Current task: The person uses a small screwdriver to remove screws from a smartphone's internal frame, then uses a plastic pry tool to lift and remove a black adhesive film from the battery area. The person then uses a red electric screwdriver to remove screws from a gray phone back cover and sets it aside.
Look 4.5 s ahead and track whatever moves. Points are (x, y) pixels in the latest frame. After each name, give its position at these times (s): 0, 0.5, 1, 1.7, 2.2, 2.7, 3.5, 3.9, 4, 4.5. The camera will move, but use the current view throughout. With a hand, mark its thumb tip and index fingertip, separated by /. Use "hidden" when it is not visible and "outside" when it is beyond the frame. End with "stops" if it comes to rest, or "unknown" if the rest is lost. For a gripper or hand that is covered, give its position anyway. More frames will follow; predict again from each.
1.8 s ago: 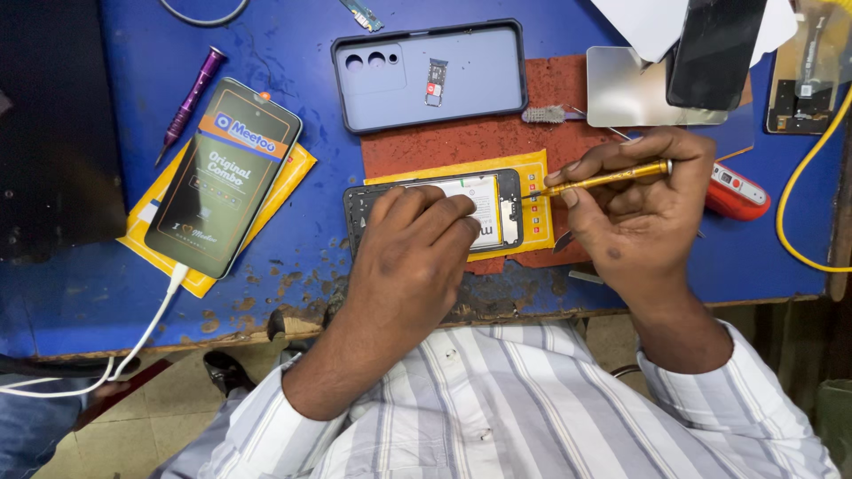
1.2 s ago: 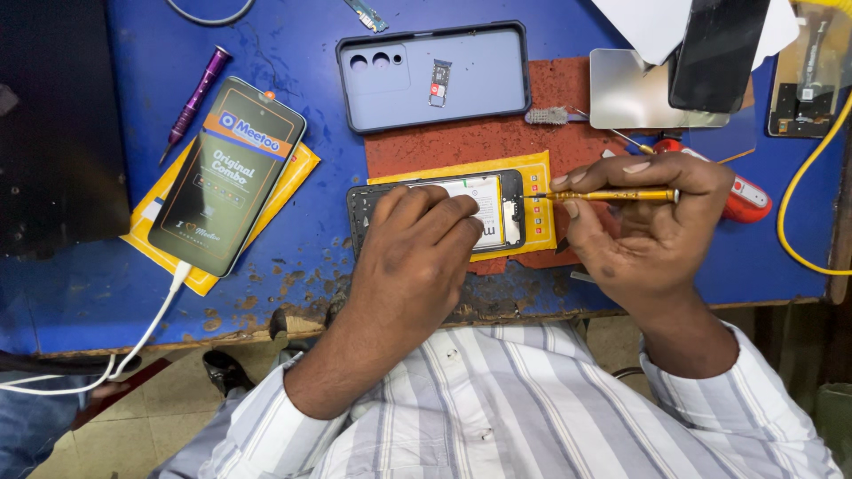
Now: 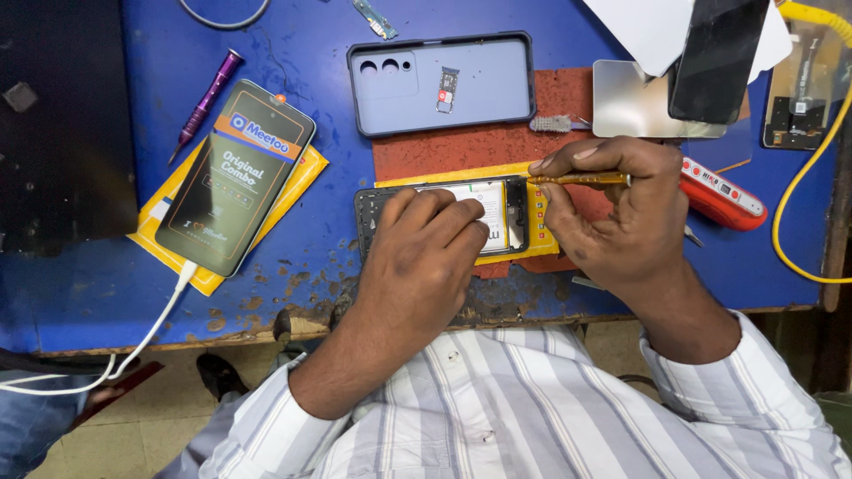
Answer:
gold precision screwdriver: (579, 180) (556, 179) (544, 179) (544, 176) (593, 218) (579, 237) (575, 229) (568, 225) (577, 221) (593, 182)
left hand: (468, 251)/(481, 233) (467, 250)/(480, 232) (468, 245)/(480, 231) (468, 245)/(480, 231) (482, 241)/(479, 227) stops
right hand: (546, 183)/(592, 155) (527, 188)/(532, 164) (515, 192)/(518, 157) (512, 187)/(523, 153) (569, 225)/(636, 193) (546, 242)/(601, 216) (550, 234)/(569, 231) (543, 230)/(568, 216) (547, 229)/(581, 205) (581, 184)/(607, 153)

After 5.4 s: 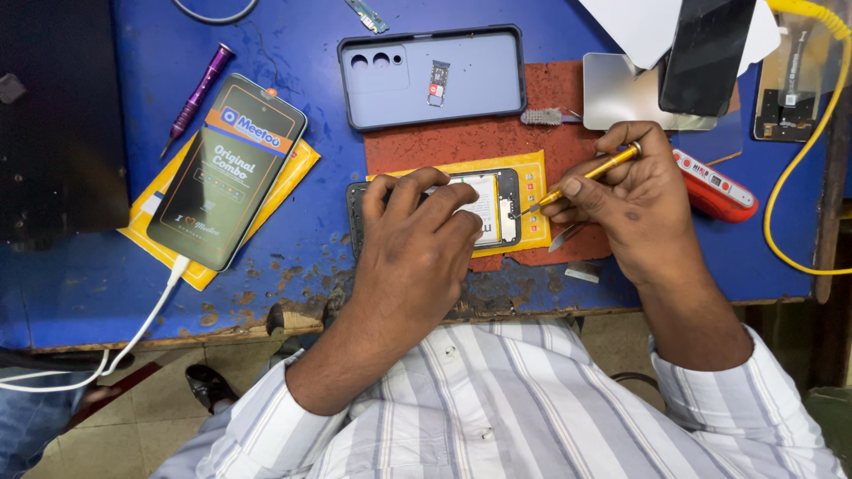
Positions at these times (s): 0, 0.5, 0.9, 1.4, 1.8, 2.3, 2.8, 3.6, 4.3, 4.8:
gold precision screwdriver: (586, 177) (583, 177) (583, 178) (590, 201) (555, 221) (553, 221) (553, 218) (538, 228) (592, 239) (582, 244)
left hand: (473, 239)/(474, 228) (472, 239)/(476, 228) (472, 239)/(475, 228) (473, 239)/(474, 228) (471, 237)/(474, 228) (471, 237)/(469, 230) (468, 236)/(471, 230) (470, 239)/(471, 230) (492, 242)/(479, 231) (488, 238)/(480, 231)
right hand: (574, 176)/(602, 147) (571, 173)/(598, 147) (568, 175)/(599, 146) (558, 199)/(606, 177) (523, 232)/(548, 207) (526, 224)/(545, 203) (526, 224)/(546, 195) (521, 243)/(527, 210) (561, 244)/(635, 217) (552, 247)/(605, 223)

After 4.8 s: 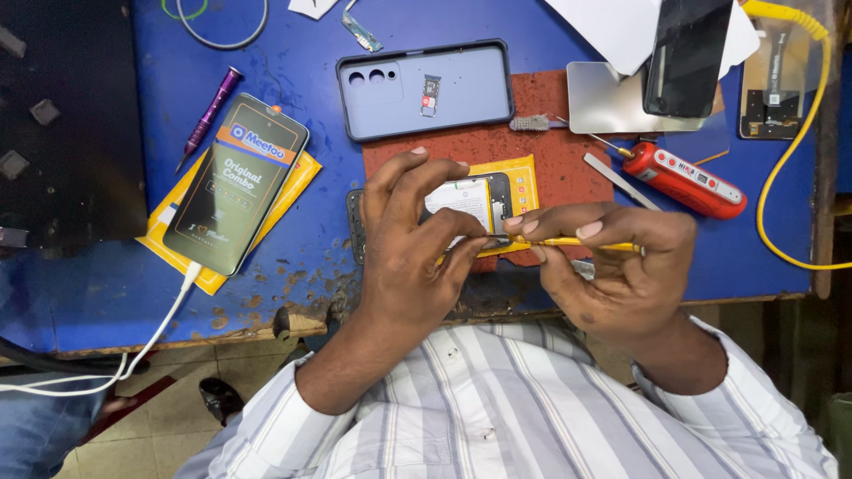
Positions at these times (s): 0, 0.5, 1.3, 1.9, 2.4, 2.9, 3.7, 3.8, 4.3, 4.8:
gold precision screwdriver: (570, 241) (570, 244) (594, 233) (588, 221) (573, 201) (560, 186) (550, 193) (560, 186) (609, 61) (520, 15)
opened smartphone with exposed battery: (430, 218) (430, 218) (430, 218) (430, 218) (430, 218) (430, 218) (430, 218) (430, 218) (450, 209) (449, 207)
left hand: (483, 240)/(473, 232) (483, 243)/(476, 236) (465, 264)/(458, 178) (473, 254)/(469, 176) (474, 255)/(467, 178) (473, 255)/(466, 179) (473, 253)/(467, 176) (472, 255)/(468, 178) (493, 249)/(491, 172) (436, 222)/(405, 163)
right hand: (542, 245)/(590, 220) (533, 254)/(581, 219) (564, 235)/(603, 208) (567, 220)/(604, 210) (547, 201)/(569, 191) (534, 201)/(564, 166) (529, 196)/(550, 182) (530, 195)/(559, 167) (573, 79)/(624, 38) (506, 34)/outside

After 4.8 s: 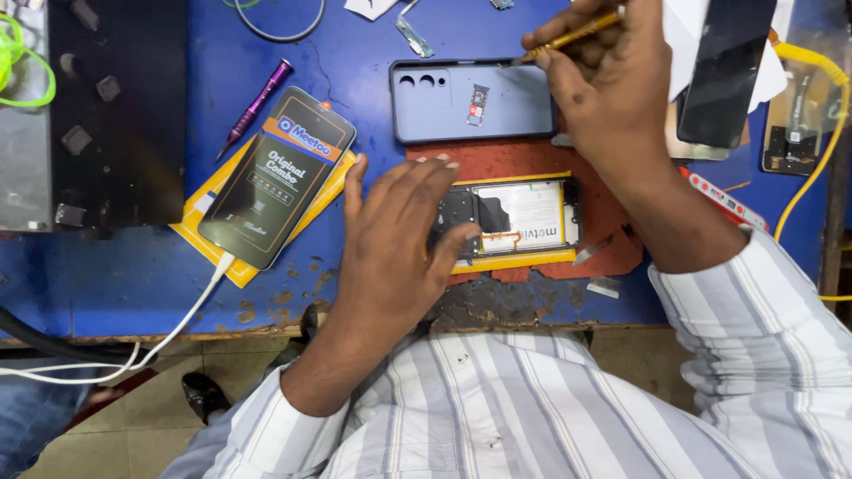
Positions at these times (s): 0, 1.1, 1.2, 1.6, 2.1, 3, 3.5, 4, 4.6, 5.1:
gold precision screwdriver: (572, 36) (590, 211) (582, 214) (576, 219) (573, 222) (524, 255) (499, 264) (491, 262) (480, 259) (531, 241)
left hand: (475, 229)/(451, 169) (479, 229)/(481, 218) (477, 229)/(482, 219) (475, 230)/(478, 220) (474, 228)/(478, 221) (412, 244)/(415, 239) (421, 249)/(422, 243) (436, 258)/(443, 242) (438, 257)/(434, 255) (440, 262)/(435, 254)
right hand: (554, 52)/(578, 15) (566, 216)/(635, 186) (560, 218)/(621, 192) (552, 226)/(609, 200) (549, 229)/(613, 204) (508, 261)/(537, 256) (493, 277)/(510, 270) (475, 278)/(477, 257) (481, 281)/(493, 261) (513, 250)/(554, 217)

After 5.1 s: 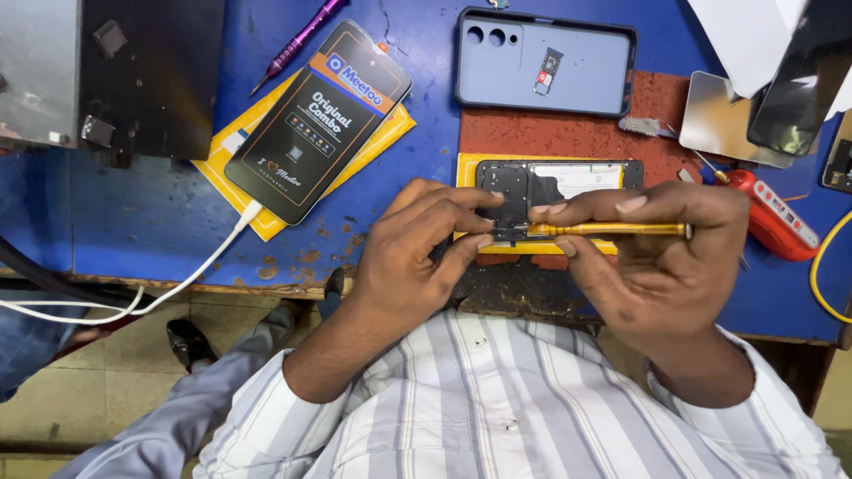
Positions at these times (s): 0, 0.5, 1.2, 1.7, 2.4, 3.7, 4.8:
gold precision screwdriver: (596, 229) (580, 239) (574, 240) (571, 243) (570, 245) (552, 193) hidden
left hand: (480, 239)/(477, 229) (483, 239)/(478, 228) (484, 240)/(479, 230) (484, 240)/(479, 230) (483, 237)/(477, 229) (476, 238)/(470, 233) (456, 218)/(467, 207)
right hand: (572, 236)/(631, 206) (554, 248)/(611, 221) (551, 248)/(610, 221) (547, 247)/(598, 225) (546, 253)/(583, 236) (521, 197)/(568, 170) (507, 219)/(514, 192)

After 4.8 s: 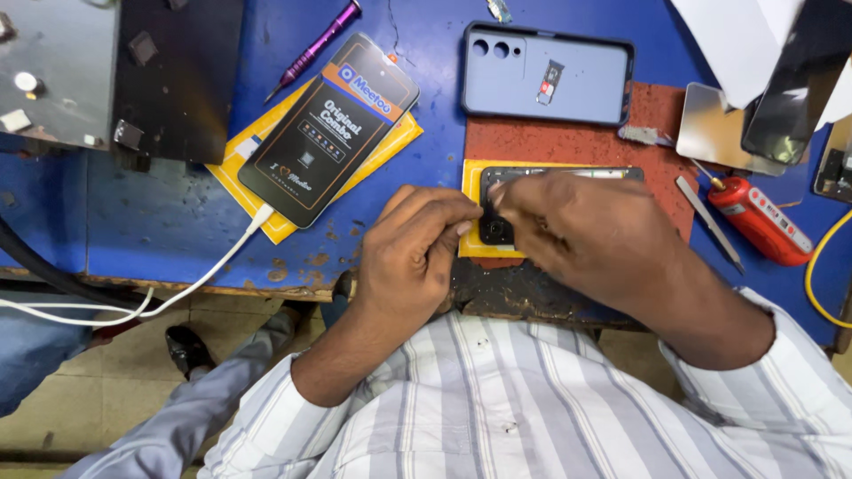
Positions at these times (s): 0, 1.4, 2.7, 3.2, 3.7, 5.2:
gold precision screwdriver: hidden (619, 247) hidden (524, 231) (514, 225) (694, 231)
left hand: (461, 222)/(472, 212) (526, 235)/(516, 225) (499, 256)/(501, 151) (505, 255)/(501, 151) (500, 253)/(499, 149) (491, 258)/(486, 155)
right hand: (510, 223)/(518, 197) (588, 254)/(646, 226) (532, 253)/(549, 241) (513, 244)/(540, 204) (509, 245)/(532, 220) (645, 269)/(652, 252)

